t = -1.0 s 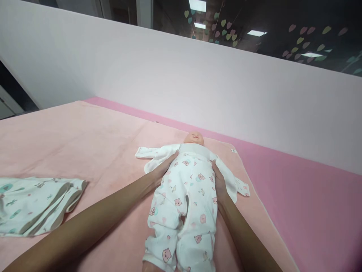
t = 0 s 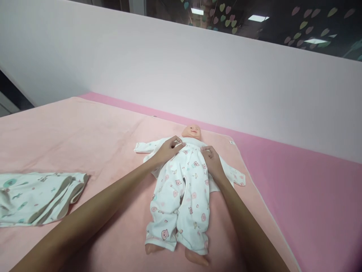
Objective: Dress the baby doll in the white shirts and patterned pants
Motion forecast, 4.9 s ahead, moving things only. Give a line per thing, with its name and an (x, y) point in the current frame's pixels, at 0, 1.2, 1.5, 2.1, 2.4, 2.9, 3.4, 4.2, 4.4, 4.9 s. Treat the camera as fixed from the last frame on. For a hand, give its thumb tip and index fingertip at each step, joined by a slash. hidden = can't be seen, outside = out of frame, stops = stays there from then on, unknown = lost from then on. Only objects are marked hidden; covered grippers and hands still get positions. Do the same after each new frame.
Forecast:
white pants with pink pattern: (182, 189) (179, 192) (176, 200) (181, 191) (181, 193) (179, 204) (177, 210) (182, 185) (182, 184) (178, 206)
left hand: (186, 143)/(181, 146) (142, 255)/(142, 252) outside (170, 245)/(176, 248) (175, 260)/(178, 254) outside outside (186, 142)/(180, 143) (187, 138)/(183, 142) (159, 179)/(165, 177)
right hand: (199, 147)/(201, 152) (169, 255)/(167, 258) outside (196, 269)/(202, 255) outside/(206, 261) outside unknown

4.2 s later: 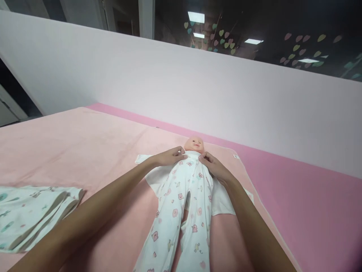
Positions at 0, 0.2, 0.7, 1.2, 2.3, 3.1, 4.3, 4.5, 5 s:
white pants with pink pattern: (184, 206) (184, 205) (180, 228) stops
white long-sleeved baby shirt: (192, 155) (192, 155) (191, 158) (192, 160) (192, 160) (191, 170) (193, 169) stops
left hand: (189, 157)/(182, 158) (189, 153)/(185, 157) (159, 198)/(166, 195) (162, 198)/(165, 200) (153, 165)/(153, 169) (176, 153)/(170, 160) (190, 186)/(187, 180) (183, 212)/(190, 199) (196, 161)/(201, 152)
right hand: (199, 157)/(201, 162) (198, 156)/(202, 160) (214, 215)/(209, 208) (214, 217)/(208, 220) (235, 197)/(235, 203) (221, 172)/(219, 187) (208, 184)/(216, 191) (213, 190)/(220, 188) (215, 186)/(216, 183)

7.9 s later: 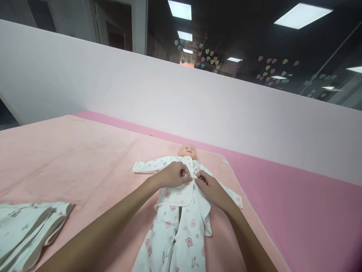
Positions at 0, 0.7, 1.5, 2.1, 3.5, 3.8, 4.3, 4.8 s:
left hand: (191, 178)/(188, 181) (188, 178)/(189, 183) (193, 178)/(190, 180) (190, 173)/(188, 169) (190, 167)/(183, 168) (194, 167)/(183, 169) (193, 165)/(188, 168) (190, 161)/(188, 158)
right hand: (197, 178)/(200, 183) (191, 182)/(195, 179) (192, 178)/(195, 179) (198, 170)/(196, 174) (194, 167)/(194, 165) (194, 167)/(192, 166) (195, 165)/(195, 169) (197, 160)/(196, 161)

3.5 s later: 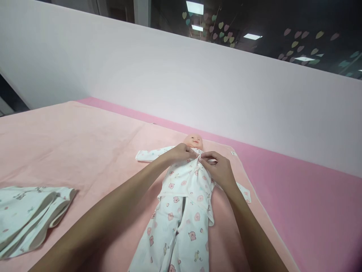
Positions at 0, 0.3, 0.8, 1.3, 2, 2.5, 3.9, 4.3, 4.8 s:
left hand: (197, 158)/(189, 159) (201, 159)/(188, 160) (200, 157)/(194, 160) (196, 152)/(194, 149) (197, 145)/(197, 148) (198, 147)/(199, 147) (195, 148)/(197, 144) (197, 150)/(196, 146) (198, 150)/(191, 139)
right hand: (201, 158)/(200, 156) (201, 159)/(198, 158) (202, 157)/(202, 160) (204, 151)/(203, 152) (201, 148)/(200, 149) stops

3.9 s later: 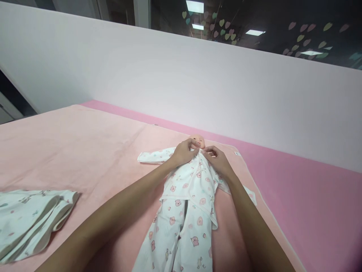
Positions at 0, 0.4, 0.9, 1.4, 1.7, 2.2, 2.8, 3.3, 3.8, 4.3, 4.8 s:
white pants with pink pattern: (180, 233) (180, 233) (180, 233) (180, 233) (180, 233) (180, 233) (180, 233) (180, 233) (180, 224) (178, 230) (181, 228)
white long-sleeved baby shirt: (192, 177) (192, 177) (192, 176) (191, 173) (192, 173) (192, 173) (193, 182) (191, 188) (190, 191) stops
left hand: (197, 149)/(199, 145) (199, 152)/(198, 147) (200, 152)/(192, 140) (146, 151)/(144, 151) (143, 150)/(140, 152) (158, 159)/(156, 148) (160, 206)/(163, 196) (151, 207)/(146, 214) outside outside outside
right hand: (202, 150)/(203, 151) (202, 152)/(204, 152) (202, 152)/(206, 155) (245, 183)/(246, 186) (251, 185)/(252, 190) (236, 192)/(237, 177) (216, 226)/(213, 218) (225, 239)/(232, 258) outside outside outside

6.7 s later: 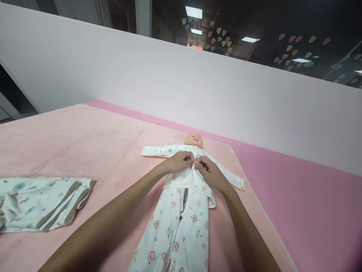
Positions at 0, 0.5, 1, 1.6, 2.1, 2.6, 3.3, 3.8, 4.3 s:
left hand: (195, 160)/(192, 164) (195, 151)/(191, 155) (196, 149)/(188, 151) (197, 149)/(188, 151) (197, 149)/(190, 153) (196, 146)/(191, 150) (196, 147)/(188, 146) (196, 145)/(190, 148) (186, 178)/(185, 166)
right hand: (196, 162)/(197, 168) (199, 151)/(200, 156) (198, 153)/(199, 156) (197, 154)/(199, 155) (198, 153)/(200, 158) (202, 147)/(201, 150) (198, 147)/(199, 148) (199, 147)/(199, 150) (199, 178)/(201, 168)

